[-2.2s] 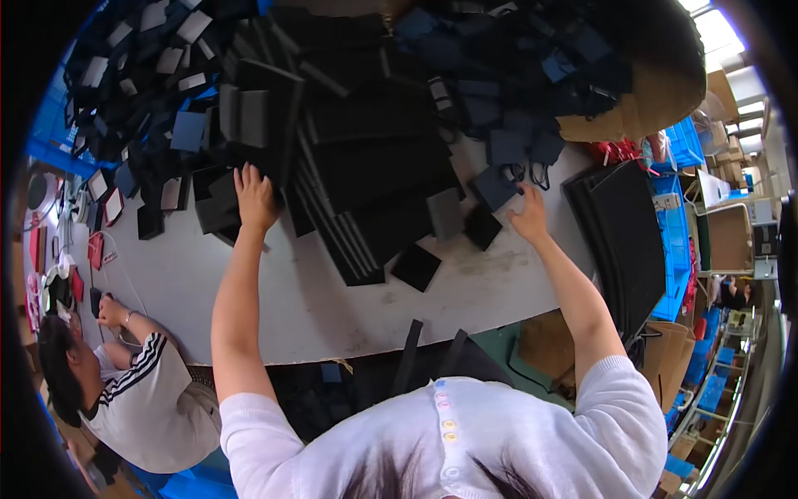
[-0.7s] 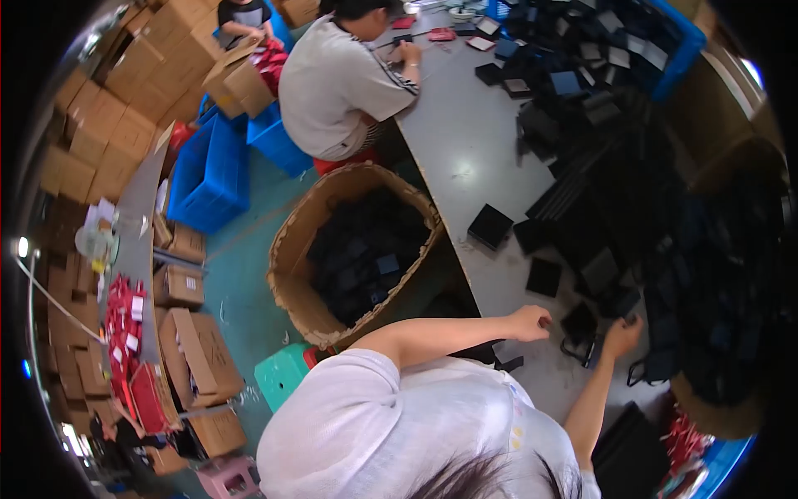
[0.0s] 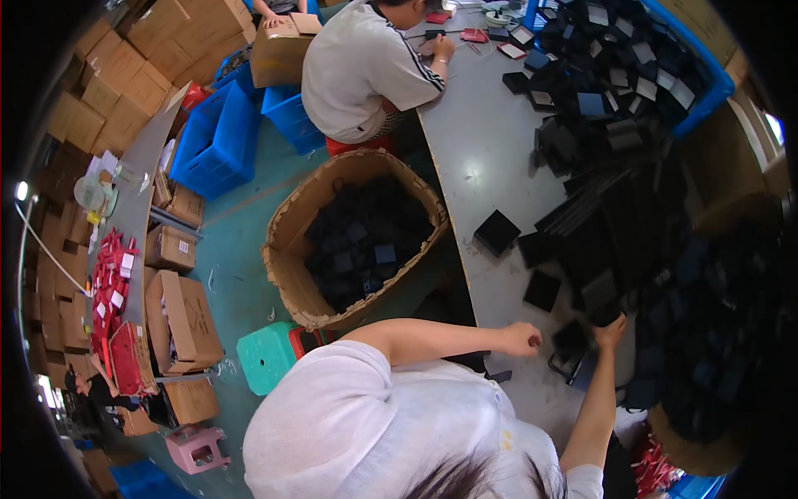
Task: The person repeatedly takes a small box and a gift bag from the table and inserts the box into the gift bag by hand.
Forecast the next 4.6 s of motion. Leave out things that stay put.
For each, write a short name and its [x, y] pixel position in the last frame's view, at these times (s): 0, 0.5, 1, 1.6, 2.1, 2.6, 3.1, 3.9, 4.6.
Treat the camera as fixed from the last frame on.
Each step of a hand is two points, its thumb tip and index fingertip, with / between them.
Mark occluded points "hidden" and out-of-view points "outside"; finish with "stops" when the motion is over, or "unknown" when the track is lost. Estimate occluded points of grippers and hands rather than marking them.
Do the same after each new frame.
navy gift bag: [582, 371] [582, 371] [562, 344] [560, 338] [564, 338] [554, 335] [496, 311] hidden hidden
navy gift bag: [606, 312] [620, 326] [592, 372] [592, 372] [592, 372] [592, 372] [592, 372] [532, 308] [559, 332]
small black box: [496, 233] [496, 233] [496, 233] [496, 233] [491, 244] [537, 307] hidden hidden hidden
small black box: hidden hidden hidden hidden hidden hidden hidden [586, 142] [557, 159]
left hand: [537, 353]/[540, 342] [534, 347]/[539, 335] [553, 371]/[583, 320] [536, 309]/[552, 254] [491, 266]/[503, 223] [522, 321]/[559, 288] [504, 303]/[517, 288] [534, 319]/[574, 273] [538, 177]/[555, 167]
right hand: [596, 324]/[624, 311] [610, 336]/[644, 322] [586, 360]/[606, 334] [588, 325]/[571, 316] [592, 333]/[577, 330] [587, 329]/[572, 330] [522, 357]/[539, 334] [582, 276]/[586, 267] [604, 287]/[589, 276]

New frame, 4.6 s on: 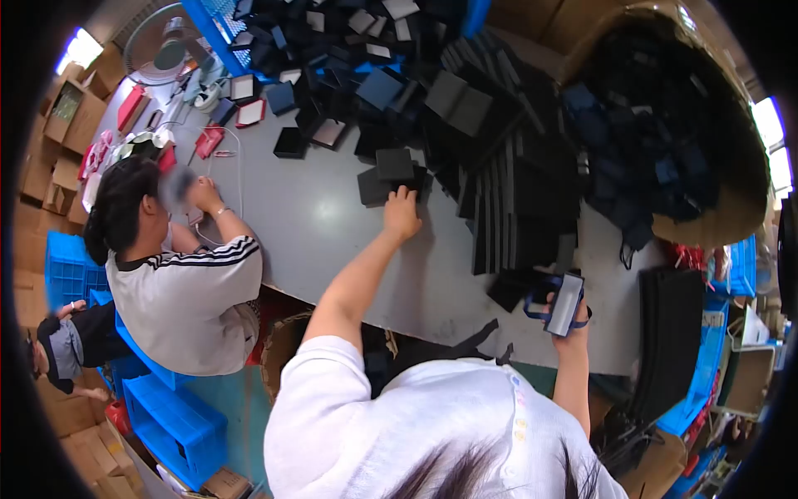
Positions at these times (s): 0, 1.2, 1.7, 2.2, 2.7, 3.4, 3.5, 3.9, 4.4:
navy gift bag: [565, 306] [525, 291] [477, 321] hidden hidden hidden hidden hidden hidden
small black box: [411, 185] [515, 307] hidden hidden hidden hidden hidden hidden hidden
stack of black foam sheets: [524, 187] [524, 187] [524, 187] [512, 191] [530, 175] [495, 156] stops
left hand: [415, 219]/[415, 192] [497, 335]/[514, 275] [510, 325]/[505, 290] [436, 185]/[422, 179] [539, 104]/[503, 92] [402, 68]/[390, 57] [406, 82]/[396, 74] [387, 138]/[377, 136] [387, 200]/[374, 190]
right hand: [586, 285]/[564, 283] [557, 273]/[545, 276] [495, 311]/[500, 299] [524, 173]/[540, 132] [573, 133]/[587, 119] [545, 142]/[560, 121] [581, 137]/[593, 122] [584, 144]/[606, 140] [602, 263]/[606, 228]

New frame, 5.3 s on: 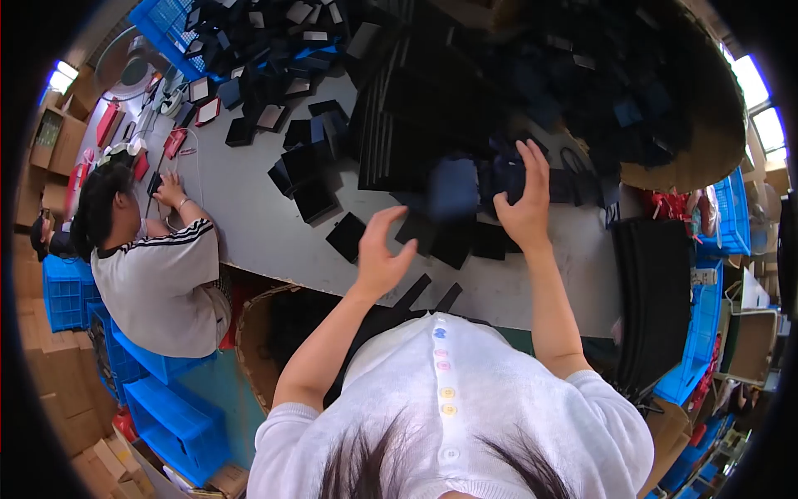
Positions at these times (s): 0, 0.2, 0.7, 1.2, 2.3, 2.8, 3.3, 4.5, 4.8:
navy gift bag: [505, 178] [505, 174] [485, 195] [516, 199] [468, 225] [454, 235] [451, 245] hidden hidden
navy gift bag: hidden hidden hidden [455, 263] [455, 263] [455, 263] hidden [429, 248] [426, 244]
small black box: [349, 237] [349, 237] [349, 237] [349, 237] [355, 234] [398, 239] [398, 256] hidden hidden
left hand: [415, 241]/[408, 209] [465, 251]/[443, 187] [493, 227]/[484, 176] [491, 257]/[478, 180] [341, 250]/[355, 209] [406, 268]/[392, 206] [405, 282]/[397, 224] [441, 287]/[411, 227] [443, 278]/[401, 223]
right hand: [508, 192]/[528, 142] [518, 192]/[532, 138] [482, 220]/[505, 159] [503, 240]/[541, 152] [484, 189]/[469, 195] [458, 202]/[453, 204] [463, 210]/[457, 215] [435, 250]/[430, 201] [451, 201]/[442, 196]

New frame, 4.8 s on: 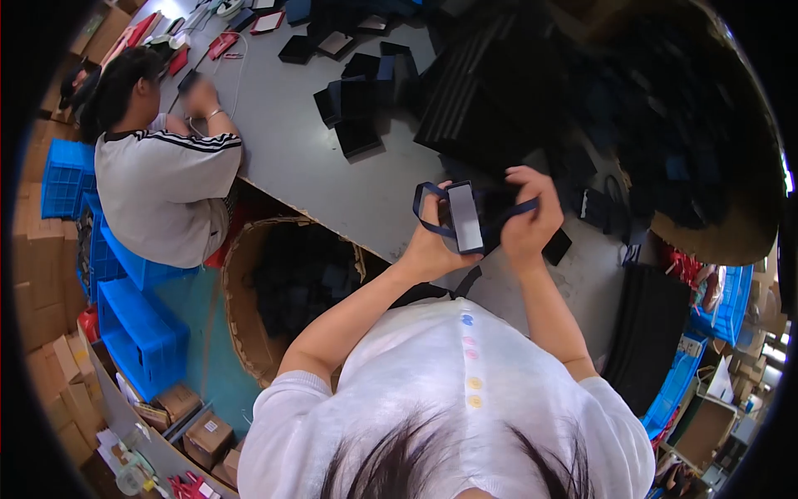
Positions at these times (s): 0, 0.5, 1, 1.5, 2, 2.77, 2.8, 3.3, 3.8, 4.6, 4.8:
navy gift bag: [465, 217] [517, 213] [512, 220] [486, 234] [396, 262] hidden hidden hidden hidden hidden hidden
navy gift bag: hidden [564, 193] [564, 193] [564, 193] [564, 193] [568, 189] [579, 190] [556, 201] [509, 198] [512, 198] [507, 209]
small black box: [358, 136] [358, 146] [384, 189] [458, 233] hidden hidden hidden hidden hidden hidden hidden
small black box: [357, 99] [357, 99] [357, 99] [357, 99] [357, 99] [357, 99] [357, 99] [357, 99] [357, 99] [383, 199] [404, 191]
left hand: [480, 256]/[455, 187] [365, 191]/[363, 155] [392, 217]/[378, 168] [442, 254]/[465, 198] [412, 246]/[420, 224] [446, 237]/[444, 210] [448, 236]/[447, 209] [547, 240]/[559, 159] [507, 235]/[500, 146] [379, 226]/[384, 174] [403, 219]/[396, 162]
right hand: [526, 183]/[519, 175] [536, 187]/[516, 189] [538, 192]/[524, 191] [509, 202]/[501, 205] [450, 278]/[443, 244] [580, 191]/[591, 170] [589, 192]/[601, 171] [581, 194]/[578, 168] [529, 163]/[505, 169] [543, 175]/[524, 175] [537, 186]/[525, 187]

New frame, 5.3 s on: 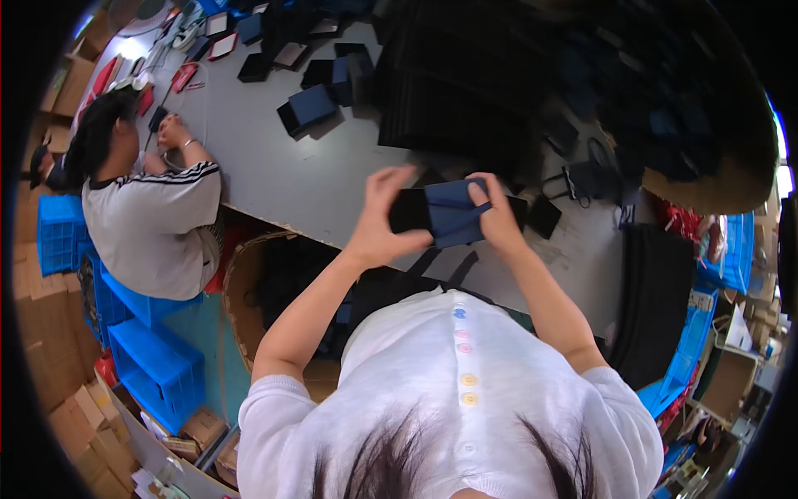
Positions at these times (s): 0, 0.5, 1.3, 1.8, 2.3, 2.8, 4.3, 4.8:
navy gift bag: [580, 181] [584, 178] [540, 201] [459, 188] [486, 184] [464, 192] [453, 230] [436, 232]
small navy and black box: [313, 105] [313, 105] [313, 105] [313, 105] [314, 100] [344, 199] [415, 236] [409, 230]
left hand: [427, 238]/[415, 169] [317, 265]/[306, 238] [496, 247]/[498, 171] [471, 235]/[439, 144] [313, 118]/[307, 84] [339, 223]/[317, 177] [409, 267]/[417, 208] [398, 199]/[403, 163]
right hand: [473, 185]/[469, 180] [560, 196]/[567, 164] [543, 197]/[542, 172] [490, 161]/[474, 158] [505, 155]/[493, 156] [488, 160]/[472, 162] [471, 203]/[467, 199] [459, 207]/[456, 202]

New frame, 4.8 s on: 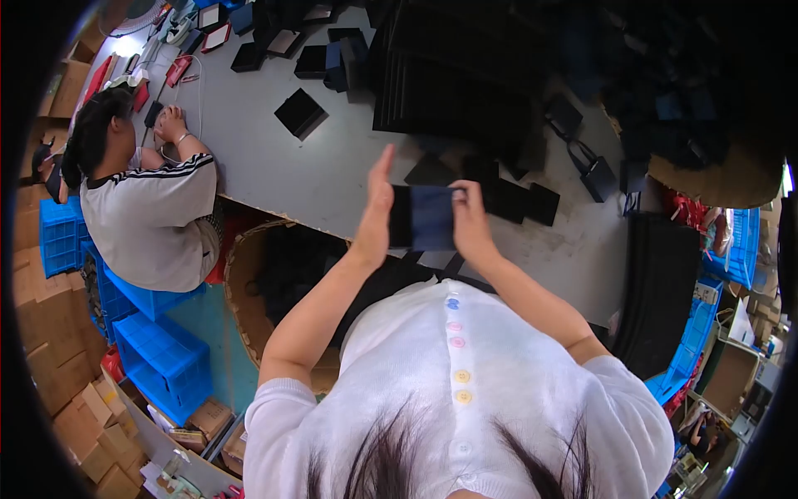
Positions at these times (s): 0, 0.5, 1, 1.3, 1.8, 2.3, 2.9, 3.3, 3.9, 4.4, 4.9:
navy gift bag: [433, 218] [296, 276] hidden hidden hidden hidden hidden hidden hidden hidden hidden
navy gift bag: [598, 180] [598, 180] [543, 180] [474, 186] [451, 182] [486, 173] [460, 182] [453, 206] hidden hidden hidden
navy gift bag: [562, 116] [562, 116] [562, 116] [562, 116] [562, 116] [562, 116] [562, 116] [562, 116] [555, 115] [516, 194] [467, 175]
small black box: [301, 114] [301, 114] [301, 114] [301, 114] [301, 114] [307, 124] [414, 184] hidden hidden hidden hidden
left hand: [389, 186]/[395, 148] [306, 284]/[296, 259] [460, 243]/[445, 195] [490, 231]/[463, 150] [452, 221]/[425, 137] [298, 139]/[314, 103] [413, 215]/[414, 152] [457, 195]/[459, 156] [367, 241]/[356, 213] [508, 230]/[521, 150] [453, 198]/[435, 115]
right hand: [456, 193]/[452, 187] [563, 185]/[579, 158] [544, 204]/[556, 151] [519, 196]/[515, 144] [468, 140]/[448, 148] [504, 140]/[490, 146] [479, 151]/[472, 156] [460, 180]/[459, 178] [566, 132]/[563, 104] [534, 190]/[515, 158] [482, 130]/[456, 137]

